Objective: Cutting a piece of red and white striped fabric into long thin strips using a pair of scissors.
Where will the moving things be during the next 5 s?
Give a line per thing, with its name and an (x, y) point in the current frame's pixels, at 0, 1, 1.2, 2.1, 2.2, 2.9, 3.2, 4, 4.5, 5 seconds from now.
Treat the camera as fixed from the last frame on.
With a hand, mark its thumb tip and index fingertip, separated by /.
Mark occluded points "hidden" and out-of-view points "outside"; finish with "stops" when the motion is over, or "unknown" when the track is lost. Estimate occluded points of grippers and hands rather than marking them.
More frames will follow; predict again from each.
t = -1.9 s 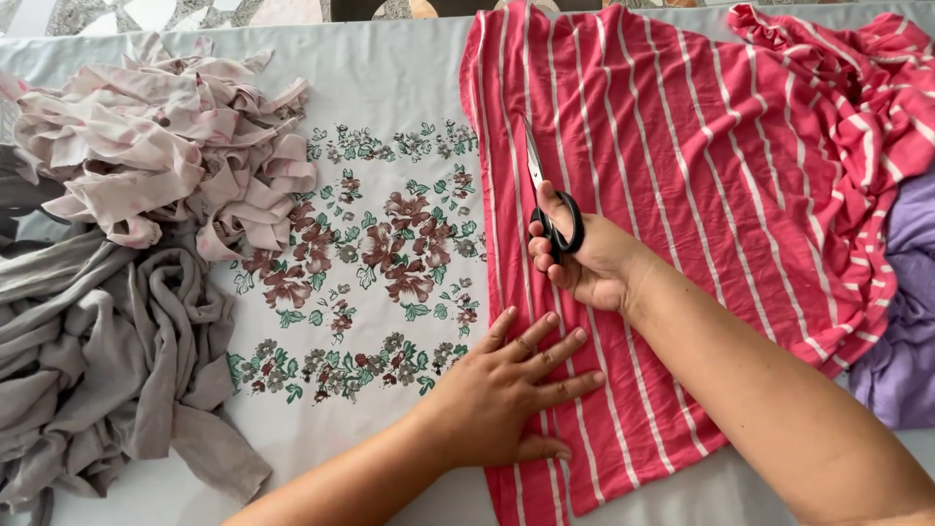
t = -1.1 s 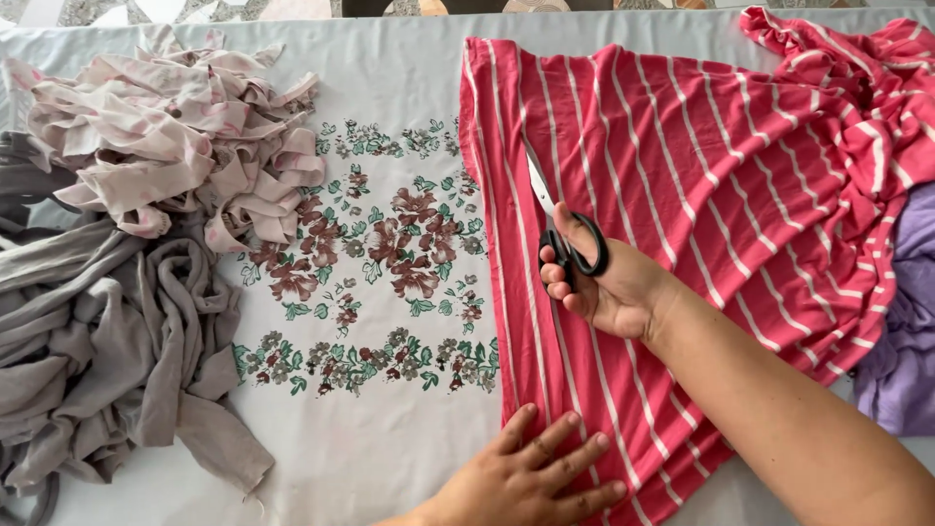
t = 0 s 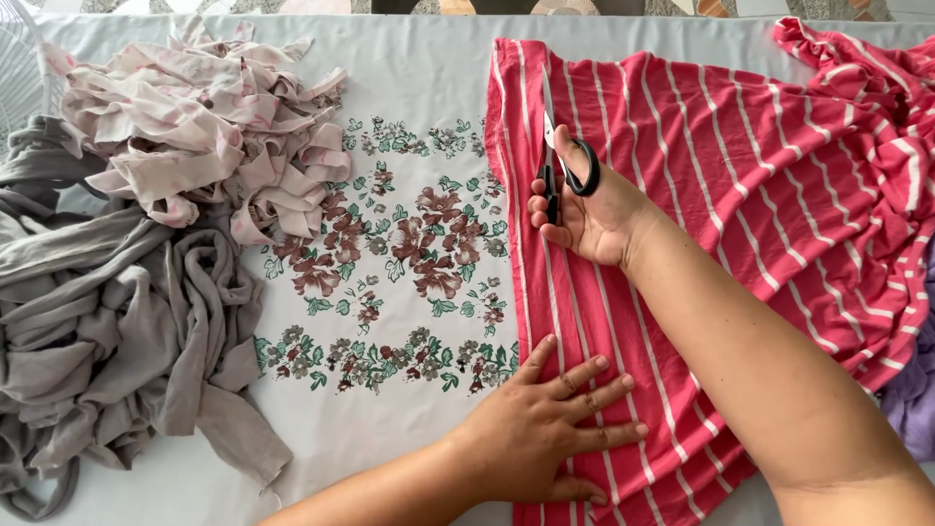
black-handled scissors: (554, 146) (541, 103) (541, 105) (635, 102) (728, 150) (817, 282) (870, 260) (890, 218) (836, 62) (844, 241)
large red and white striped fabric: (716, 241) (715, 221) (719, 216) (697, 289) (697, 289) (734, 293) (719, 275) (727, 256) (705, 224) (718, 242)
red and white striped strip: hidden hidden hidden (528, 307) (514, 309) (336, 218) stops
left hand: (601, 500)/(641, 430) (584, 470)/(638, 433) (580, 473)/(638, 433) (551, 368)/(529, 299) (492, 330)/(490, 316) (602, 378)/(594, 303) (601, 231)/(573, 168) (644, 262)/(632, 196) (648, 231)/(655, 160) (649, 437)/(666, 344)
right hand: (567, 126)/(542, 186) (555, 75)/(531, 139) (552, 80)/(538, 135) (662, 87)/(601, 150) (734, 142)/(675, 185) (789, 328)/(812, 323) (830, 298)/(861, 302) (851, 248)/(854, 241) (804, 105)/(843, 112) (813, 267)/(857, 260)

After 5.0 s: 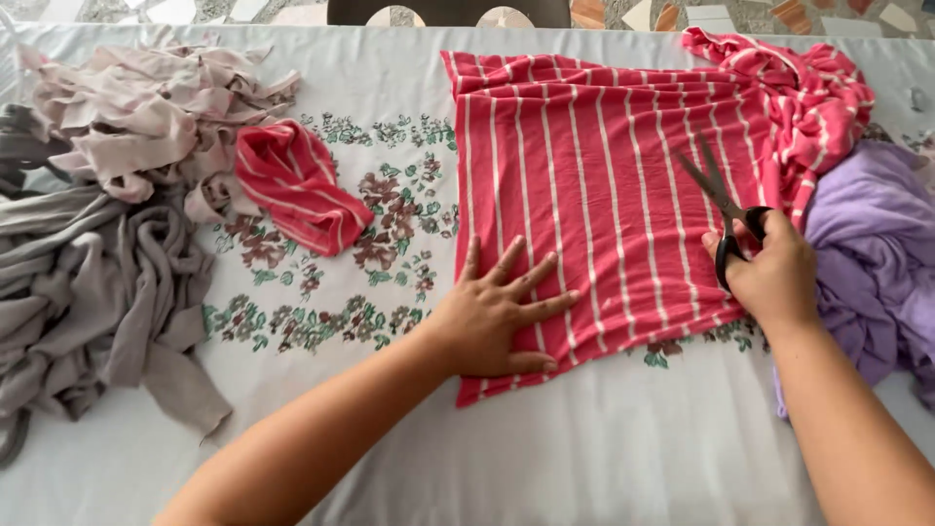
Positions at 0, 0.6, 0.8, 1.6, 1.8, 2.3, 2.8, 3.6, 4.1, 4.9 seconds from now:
black-handled scissors: (729, 212) (651, 365) (637, 375) (695, 437) outside outside outside outside (586, 510) (599, 490)
large red and white striped fabric: (614, 205) (624, 246) (622, 253) (624, 278) (615, 278) (617, 289) (612, 279) (616, 278) (621, 273) (614, 267)
left hand: (557, 370)/(578, 296) (515, 431)/(506, 411) (511, 441)/(505, 430) (510, 479)/(504, 459) (522, 451)/(510, 450) (497, 465)/(499, 457) (479, 482)/(502, 461) (481, 483)/(503, 457) (507, 488)/(537, 447) (529, 498)/(552, 431)
right hand: (707, 236)/(740, 228) (668, 396)/(681, 373) (656, 400)/(670, 389) (664, 489)/(677, 450) outside outside outside outside (603, 523)/outside (627, 505)/outside

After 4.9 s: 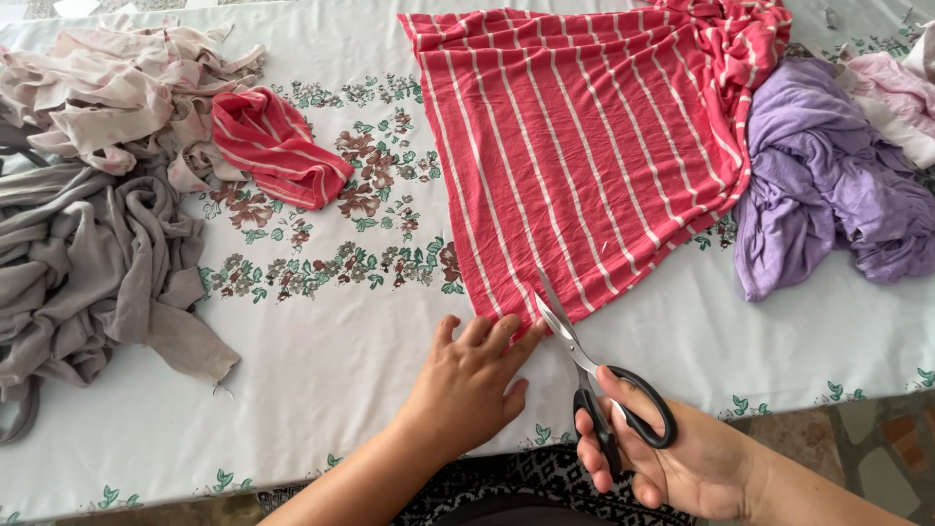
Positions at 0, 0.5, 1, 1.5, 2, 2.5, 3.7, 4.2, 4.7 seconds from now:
black-handled scissors: (583, 362) (568, 346) (558, 292) (545, 255) (538, 231) (527, 209) (667, 137) (706, 255) (582, 275)
large red and white striped fabric: (577, 146) (585, 142) (587, 140) (590, 136) (585, 132) (589, 129) (591, 149) (611, 183) (608, 167)
left hand: (521, 382)/(537, 319) (528, 386)/(546, 331) (527, 385)/(541, 345) (529, 389)/(547, 348) (527, 387)/(554, 345) (527, 391)/(554, 348) (549, 349)/(537, 271) (557, 458)/(561, 373) (584, 400)/(586, 339)
right hand: (608, 369)/(587, 431) (581, 348)/(566, 400) (575, 293)/(559, 348) (559, 249)/(542, 305) (549, 227)/(537, 277) (538, 203)/(532, 248) (664, 182)/(686, 166) (698, 303)/(728, 275) (600, 264)/(583, 330)

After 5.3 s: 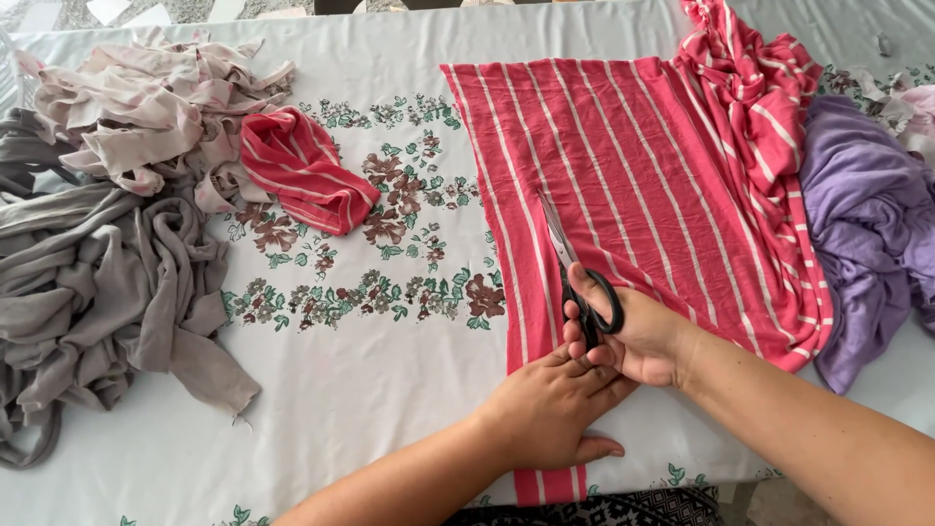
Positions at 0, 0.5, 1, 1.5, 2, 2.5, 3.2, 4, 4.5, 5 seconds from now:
black-handled scissors: (570, 267) (559, 235) (548, 191) (540, 151) (531, 108) (526, 80) (840, 280) (547, 478) (782, 136) (743, 88)
large red and white striped fabric: (650, 197) (655, 200) (651, 183) (653, 170) (656, 161) (654, 153) (675, 214) (634, 252) (611, 245) (579, 200)
red and white striped strip: hidden hidden hidden hidden hidden (530, 241) (369, 187) (177, 138) stops
left hand: (618, 448)/(628, 374) (622, 454)/(638, 373) (619, 444)/(638, 365) (615, 435)/(637, 361) (611, 430)/(639, 364) (605, 408)/(644, 372) (303, 226)/(293, 216) (534, 194)/(544, 165) (555, 148)/(535, 109) (493, 75)/(458, 34)
right hand: (580, 263)/(574, 313) (561, 231)/(559, 280) (550, 184)/(547, 233) (543, 142)/(534, 195) (535, 95)/(526, 151) (525, 52)/(524, 108) (785, 327)/(775, 320) (587, 520)/(581, 505) (751, 182)/(772, 180) (734, 127)/(758, 115)

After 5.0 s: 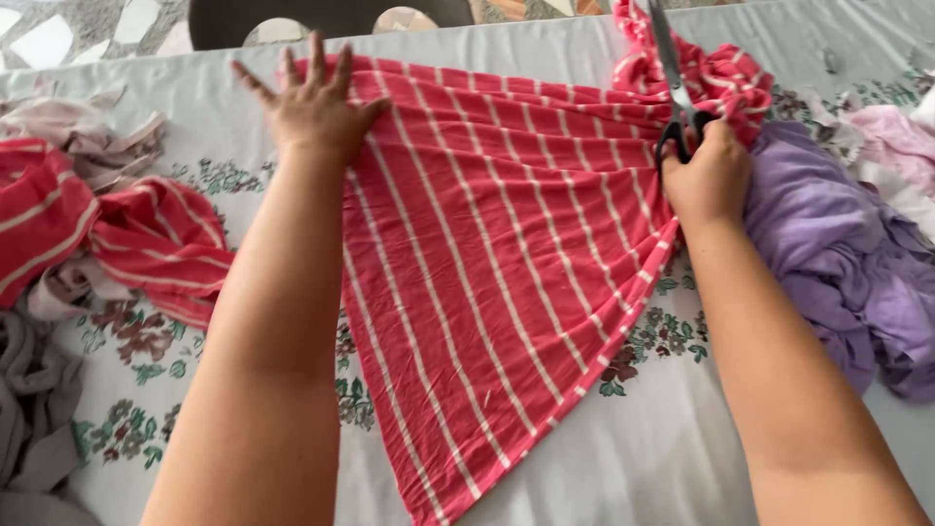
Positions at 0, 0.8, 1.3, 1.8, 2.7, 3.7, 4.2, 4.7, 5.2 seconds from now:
black-handled scissors: (681, 102) (661, 394) outside outside outside outside outside outside outside
large red and white striped fabric: (511, 234) (495, 298) (498, 305) (498, 291) (525, 301) (507, 296) (505, 307) (507, 302) (515, 302)
left hand: (397, 97)/(353, 45) outside/(451, 481) outside outside/(455, 520) outside outside outside outside outside
right hand: (674, 145)/(698, 132) (660, 456)/(654, 433) outside outside outside outside outside outside outside

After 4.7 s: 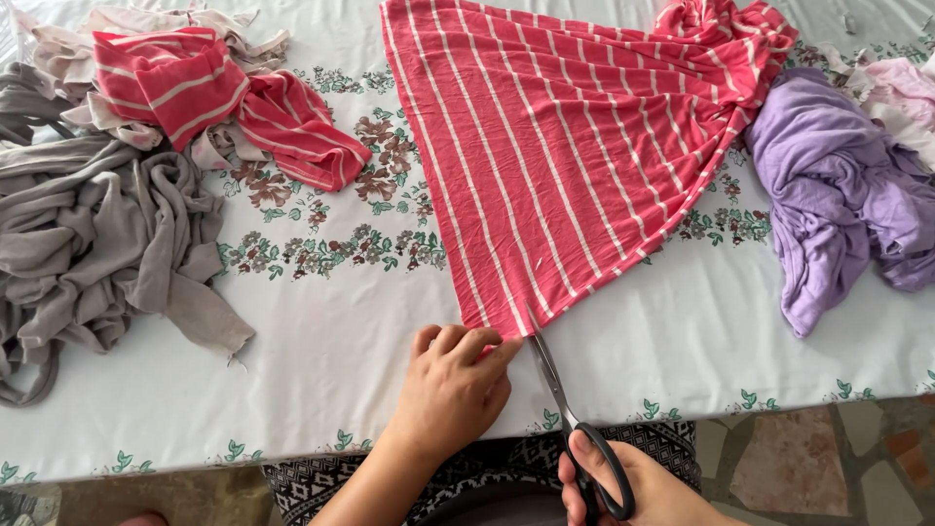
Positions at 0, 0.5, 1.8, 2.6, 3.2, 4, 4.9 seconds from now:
black-handled scissors: (567, 413) (570, 414) (560, 368) (557, 337) (539, 291) (512, 225) (491, 172)
left hand: (498, 371)/(514, 342) (501, 370)/(516, 339) (506, 376)/(520, 347) (531, 368)/(534, 315) (530, 380)/(527, 359) (532, 380)/(547, 334) (533, 393)/(547, 350)
right hand: (583, 429)/(569, 485) (581, 423)/(574, 478) (574, 368)/(552, 433) (573, 326)/(553, 396) (555, 281)/(539, 345) (517, 219)/(516, 266) (495, 161)/(487, 216)

